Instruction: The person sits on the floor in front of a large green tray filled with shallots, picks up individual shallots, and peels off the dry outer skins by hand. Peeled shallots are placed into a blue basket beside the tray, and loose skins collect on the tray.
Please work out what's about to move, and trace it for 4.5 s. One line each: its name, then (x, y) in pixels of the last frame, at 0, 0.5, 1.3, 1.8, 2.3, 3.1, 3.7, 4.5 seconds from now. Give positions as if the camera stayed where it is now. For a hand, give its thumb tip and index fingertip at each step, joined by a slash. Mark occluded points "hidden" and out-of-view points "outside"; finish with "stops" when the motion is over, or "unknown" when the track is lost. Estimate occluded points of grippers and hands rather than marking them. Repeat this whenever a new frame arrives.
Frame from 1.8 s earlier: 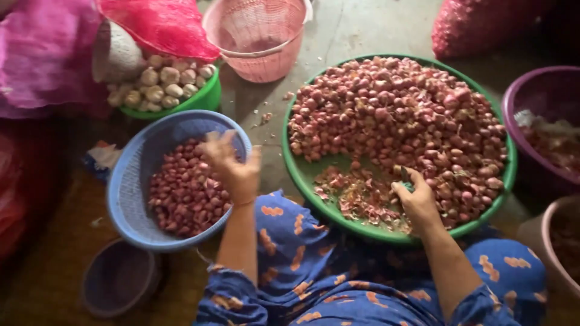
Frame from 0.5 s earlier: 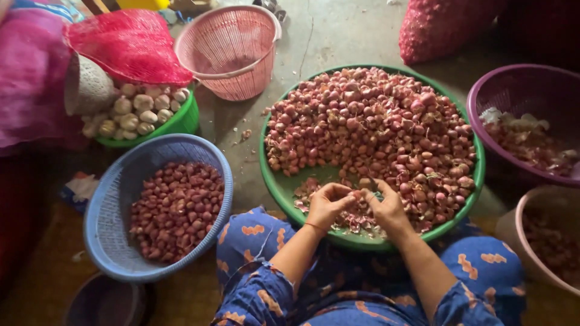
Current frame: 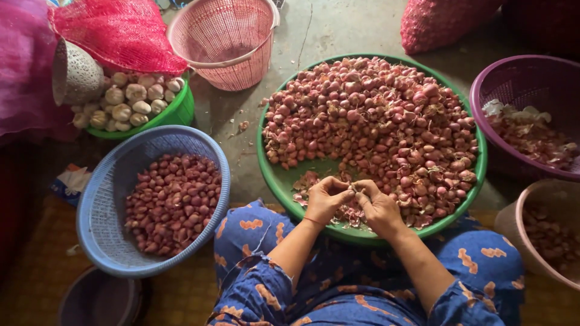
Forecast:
small knife with teal handle: (362, 192) (378, 191) (383, 178) (395, 184) (382, 185) (393, 189) (400, 183) (390, 190)
shallot: (352, 188) (362, 192) (370, 172) (377, 186) (374, 181) hidden hidden hidden
shallot: hidden hidden hidden hidden hidden (362, 163) (383, 183) (384, 185)
left hand: (351, 192)/(348, 188) (353, 192)/(352, 188) (370, 169)/(361, 171) (373, 189)/(373, 184) (368, 181)/(367, 179) (366, 159)/(360, 156) (381, 186)/(378, 183) (380, 186)/(379, 183)
right hand: (359, 196)/(356, 187) (364, 194)/(369, 171) (371, 183)/(373, 168) (384, 185)/(382, 184) (382, 190)/(379, 179) (393, 180)/(386, 167) (387, 180)/(383, 181) (391, 185)/(385, 179)

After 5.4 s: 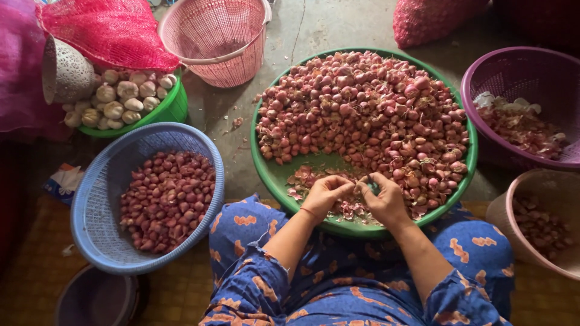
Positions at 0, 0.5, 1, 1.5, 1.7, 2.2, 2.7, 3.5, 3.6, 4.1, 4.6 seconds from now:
small knife with teal handle: (371, 186) (357, 189) (381, 173) (356, 173) (362, 175) (353, 185) (353, 185) (355, 188) stops
left hand: (349, 185)/(351, 186) (229, 164)/(228, 164) (338, 198)/(341, 191) (340, 185)/(338, 176) (347, 181)/(347, 177) (338, 175)/(337, 173) (342, 176)/(339, 176) (343, 179)/(340, 171) (343, 178)/(340, 172) (341, 177)/(338, 169) (346, 180)/(340, 173)
right hand: (360, 186)/(359, 186) (352, 191)/(346, 175) (374, 172)/(372, 159) (347, 175)/(349, 169) (348, 177)/(348, 177) (356, 180)/(349, 169) (353, 180)/(347, 177) (357, 182)/(347, 174) (355, 183)/(347, 175) (361, 181)/(354, 175) (356, 183)/(352, 177)

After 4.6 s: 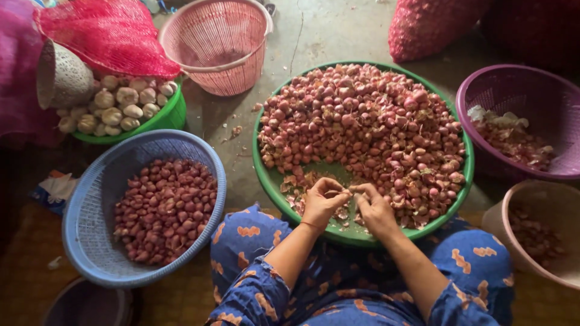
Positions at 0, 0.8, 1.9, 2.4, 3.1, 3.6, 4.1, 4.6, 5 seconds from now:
shallot: hidden (340, 198) (346, 184) (350, 193) (348, 189) stops
left hand: (346, 194)/(339, 187) (341, 195)/(346, 191) (345, 180)/(343, 181) (348, 194)/(346, 194) (345, 189)/(344, 185) stops
right hand: (355, 196)/(351, 191) (374, 200)/(375, 200) (356, 192)/(352, 182) (354, 193)/(355, 190) (358, 199)/(352, 190) (357, 192)/(349, 181) stops

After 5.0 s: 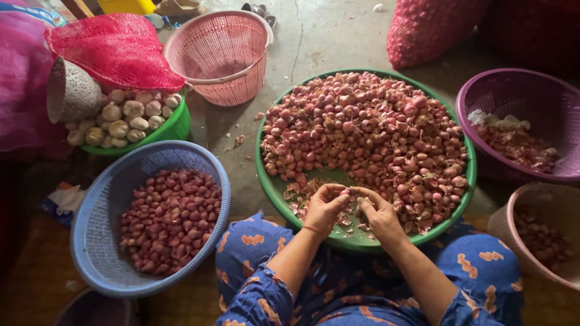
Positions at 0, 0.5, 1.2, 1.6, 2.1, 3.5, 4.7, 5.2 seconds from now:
small knife with teal handle: (359, 206) (363, 205) (372, 200) (366, 191) (359, 196) (365, 204) (342, 205) (350, 194)
shallot: (346, 193) (348, 194) (341, 195) (345, 189) (343, 192) (347, 199) (328, 212) hidden
left hand: (345, 193)/(344, 186) (343, 196)/(343, 185) (336, 191)/(339, 186) (343, 186)/(344, 184) (341, 182)/(341, 183) (349, 206)/(343, 193) (325, 205)/(328, 204) (261, 160)/(248, 146)
right hand: (359, 201)/(353, 191) (362, 200)/(355, 188) (371, 193)/(370, 181) (354, 191)/(360, 168) (347, 197)/(352, 171) (355, 207)/(359, 188) (334, 203)/(335, 181) (339, 198)/(339, 174)

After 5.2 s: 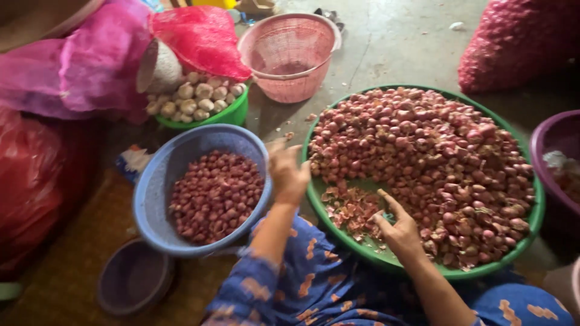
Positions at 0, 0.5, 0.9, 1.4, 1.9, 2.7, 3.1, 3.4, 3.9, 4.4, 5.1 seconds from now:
shallot: hidden (350, 169) (376, 199) (371, 201) (375, 204) (380, 207) (380, 206) (377, 203) (377, 205) (374, 206) (379, 204)
left hand: (306, 162)/(297, 147) (351, 166)/(349, 163) (372, 200)/(370, 198) (373, 203)/(368, 202) (372, 204)/(372, 200) (375, 211)/(377, 202) (372, 205)/(374, 195) (374, 204)/(373, 200) (373, 205)/(373, 197) (375, 208)/(374, 201) (374, 203)/(380, 201)
right hand: (375, 216)/(379, 192) (388, 196)/(382, 181) (382, 213)/(379, 196) (380, 213)/(379, 202) (397, 212)/(390, 203) (392, 213)/(384, 204) (391, 213)/(383, 202) (387, 214)/(380, 201) (395, 212)/(389, 201) (389, 218)/(382, 205) (395, 212)/(386, 202)

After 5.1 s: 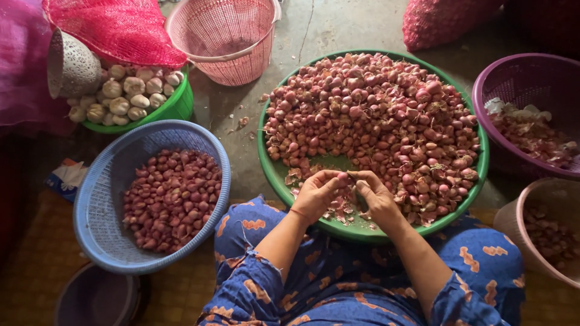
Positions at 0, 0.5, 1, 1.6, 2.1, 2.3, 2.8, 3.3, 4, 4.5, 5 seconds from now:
small knife with teal handle: (358, 188) (359, 190) (361, 183) (366, 174) (361, 183) (356, 184) (368, 187) (372, 176) (372, 174) (362, 180) (368, 191)
shallot: hidden hidden (314, 142) (342, 166) (347, 178) (348, 179) hidden hidden hidden hidden hidden
shallot: hidden hidden hidden hidden hidden hidden (322, 152) (334, 163) (352, 178) (352, 177) (360, 183)
left hand: (337, 178)/(343, 175) (333, 175)/(339, 173) (319, 141)/(317, 143) (336, 161)/(337, 159) (345, 177)/(343, 176) (345, 180)/(342, 179) (327, 147)/(322, 156) (333, 158)/(331, 154) (354, 184)/(353, 179) (355, 181)/(348, 175) (362, 190)/(357, 182)
right hand: (358, 183)/(349, 175) (360, 183)/(351, 173) (362, 177)/(355, 165) (351, 178)/(355, 168) (357, 186)/(354, 172) (355, 185)/(353, 177) (369, 178)/(363, 166) (358, 179)/(360, 163) (364, 177)/(361, 167) (361, 183)/(355, 172) (367, 179)/(363, 180)

